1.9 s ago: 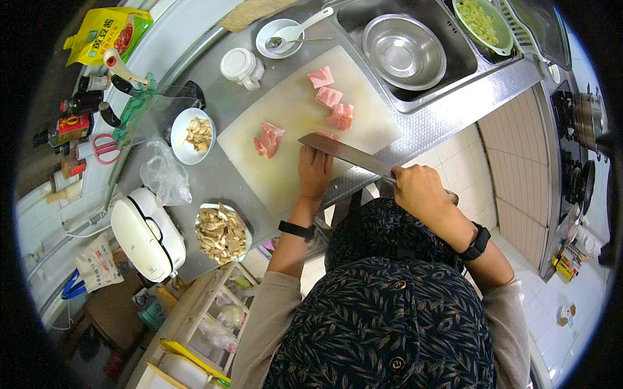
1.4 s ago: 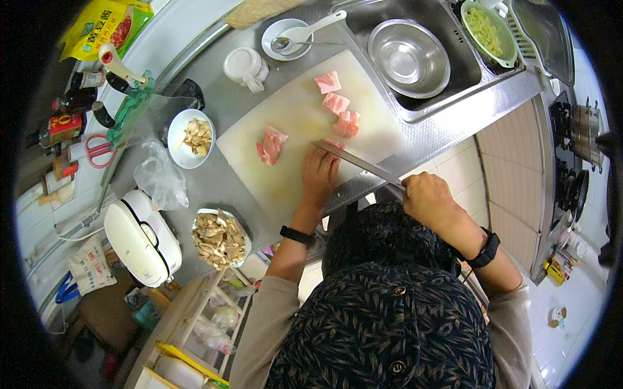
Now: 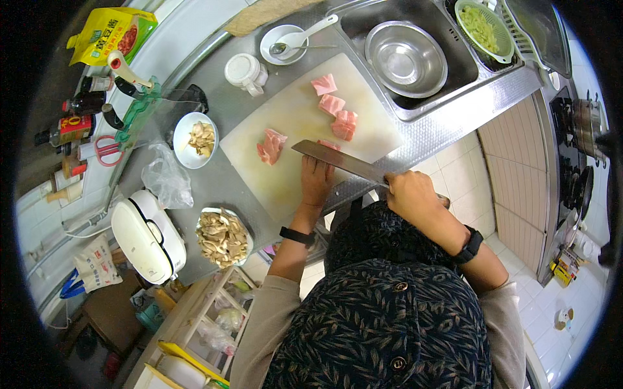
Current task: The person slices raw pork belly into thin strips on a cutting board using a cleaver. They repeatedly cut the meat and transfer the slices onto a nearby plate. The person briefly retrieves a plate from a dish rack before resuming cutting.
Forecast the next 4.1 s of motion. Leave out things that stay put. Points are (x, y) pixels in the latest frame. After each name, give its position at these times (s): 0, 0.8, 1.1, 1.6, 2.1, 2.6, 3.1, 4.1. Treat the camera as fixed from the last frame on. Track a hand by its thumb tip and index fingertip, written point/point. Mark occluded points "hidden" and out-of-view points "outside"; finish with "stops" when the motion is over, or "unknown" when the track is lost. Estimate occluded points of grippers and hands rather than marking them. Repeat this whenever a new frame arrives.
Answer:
cleaver with wooden handle: (346, 162) (336, 154) (318, 147) (342, 140) (351, 169) (338, 162) (321, 146) (354, 170)
right hand: (393, 190)/(393, 185) (380, 181)/(385, 177) (360, 173)/(364, 170) (379, 159)/(384, 160) (399, 199)/(401, 197) (386, 185)/(389, 186) (363, 172)/(367, 170) (400, 198)/(400, 193)

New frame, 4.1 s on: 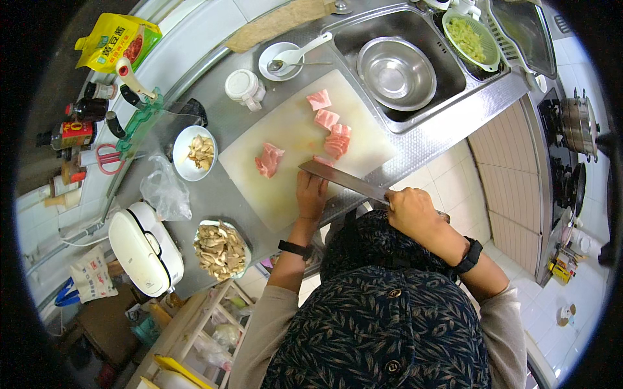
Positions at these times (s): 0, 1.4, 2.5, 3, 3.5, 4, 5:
cleaver with wooden handle: (349, 182) (329, 154) (324, 169) (305, 162) (342, 155) (336, 178) (323, 168)
right hand: (394, 207)/(394, 202) (368, 175)/(369, 174) (370, 192)/(373, 189) (346, 182)/(351, 179) (379, 178)/(381, 176) (381, 207)/(378, 197) (361, 190)/(366, 189)

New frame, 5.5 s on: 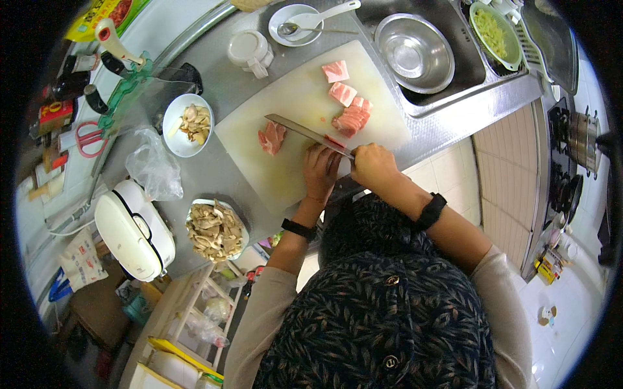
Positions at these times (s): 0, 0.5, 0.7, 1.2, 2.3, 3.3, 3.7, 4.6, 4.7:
cleaver with wooden handle: (314, 136) (344, 121) (351, 148) (362, 163) (317, 134) (358, 156) (342, 145) (358, 150) (366, 153)
right hand: (355, 160)/(359, 159) (379, 151)/(385, 152) (391, 176)/(393, 176) (405, 193)/(404, 188) (357, 160)/(361, 157) (396, 174)/(401, 174) (383, 167)/(389, 165) (392, 170)/(396, 166) (401, 173)/(407, 169)

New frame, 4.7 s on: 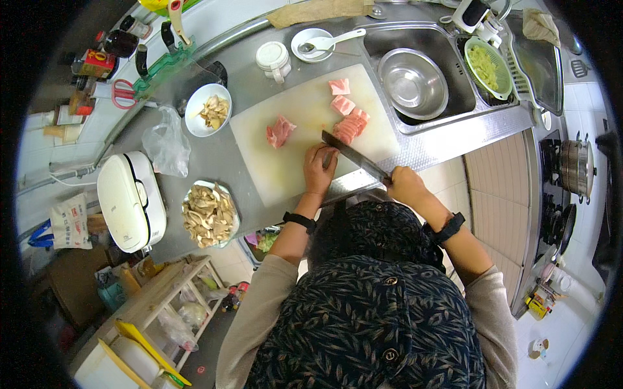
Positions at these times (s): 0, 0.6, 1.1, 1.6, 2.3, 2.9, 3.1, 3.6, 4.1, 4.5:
cleaver with wooden handle: (358, 159) (369, 145) (331, 103) stops
raw pork belly piece: (329, 156) (336, 145) (343, 139) stops
left hand: (336, 154)/(332, 149) (336, 153)/(333, 146) (318, 157)/(305, 142) (347, 137)/(338, 141) (520, 159)/(515, 162) (562, 110)/(568, 109) (556, 93)/(561, 93) (550, 81)/(553, 80) stops
right hand: (390, 184)/(396, 181) (396, 174)/(405, 180) (364, 119)/(357, 103) (368, 122)/(369, 102) (514, 165)/(517, 155) (545, 126)/(542, 123) (547, 107)/(547, 102) (542, 91)/(544, 84) (542, 84)/(541, 81) (537, 76)/(534, 76)

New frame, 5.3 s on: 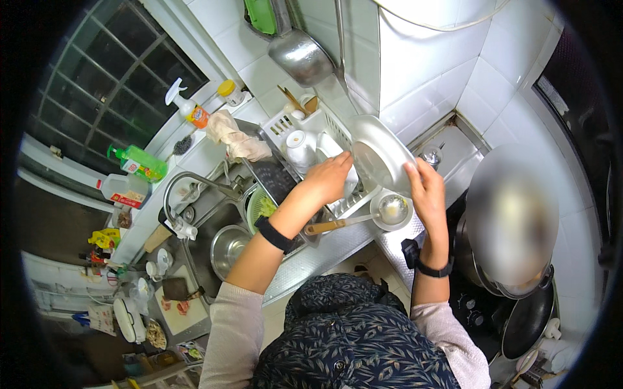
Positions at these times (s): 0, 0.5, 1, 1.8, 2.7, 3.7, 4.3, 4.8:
white octagonal floral plate: (383, 156) (411, 183) (263, 273) (194, 365) (183, 330) (173, 323) (172, 328) (151, 304)
white rectangular dish: (336, 160) (347, 154) (339, 171) (339, 171) hidden hidden hidden hidden
left hand: (334, 180)/(349, 157) (350, 179)/(360, 161) (201, 278)/(263, 256) (214, 373)/(211, 363) (186, 338)/(194, 339) (176, 328)/(183, 330) (176, 333)/(183, 333) (158, 313)/(163, 310)
right hand: (408, 164)/(407, 166) (443, 196)/(440, 199) (334, 279)/(327, 276) (218, 345)/(201, 337) (218, 290)/(224, 294) (233, 293)/(235, 287) stops

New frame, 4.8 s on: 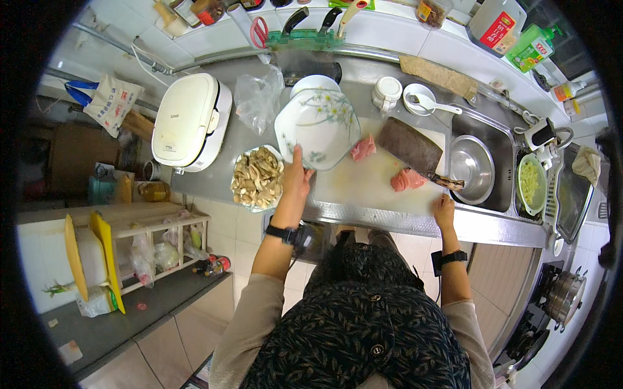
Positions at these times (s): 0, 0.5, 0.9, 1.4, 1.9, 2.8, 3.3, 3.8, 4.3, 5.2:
cleaver with wooden handle: (412, 148) (412, 148) (412, 148) (412, 149) (458, 161) (454, 203) (452, 203) (451, 205) (451, 207) (429, 204)
white octagonal floral plate: (317, 128) (316, 100) (313, 95) stops
left hand: (298, 146)/(301, 147) (299, 112)/(301, 118) (295, 114)/(299, 120) (390, 200)/(389, 176) (391, 193)/(393, 166) (391, 191)/(396, 166) (391, 189)/(397, 164) (387, 189)/(390, 173) (385, 189)/(388, 173) (388, 191)/(383, 180)
right hand: (434, 201)/(440, 195) (434, 203)/(440, 196) (440, 201)/(448, 192) (435, 181)/(433, 171) (459, 194)/(464, 189) (447, 231)/(444, 239) (444, 232)/(441, 240) (443, 233)/(439, 243) (443, 235)/(439, 244) (431, 236)/(431, 239)

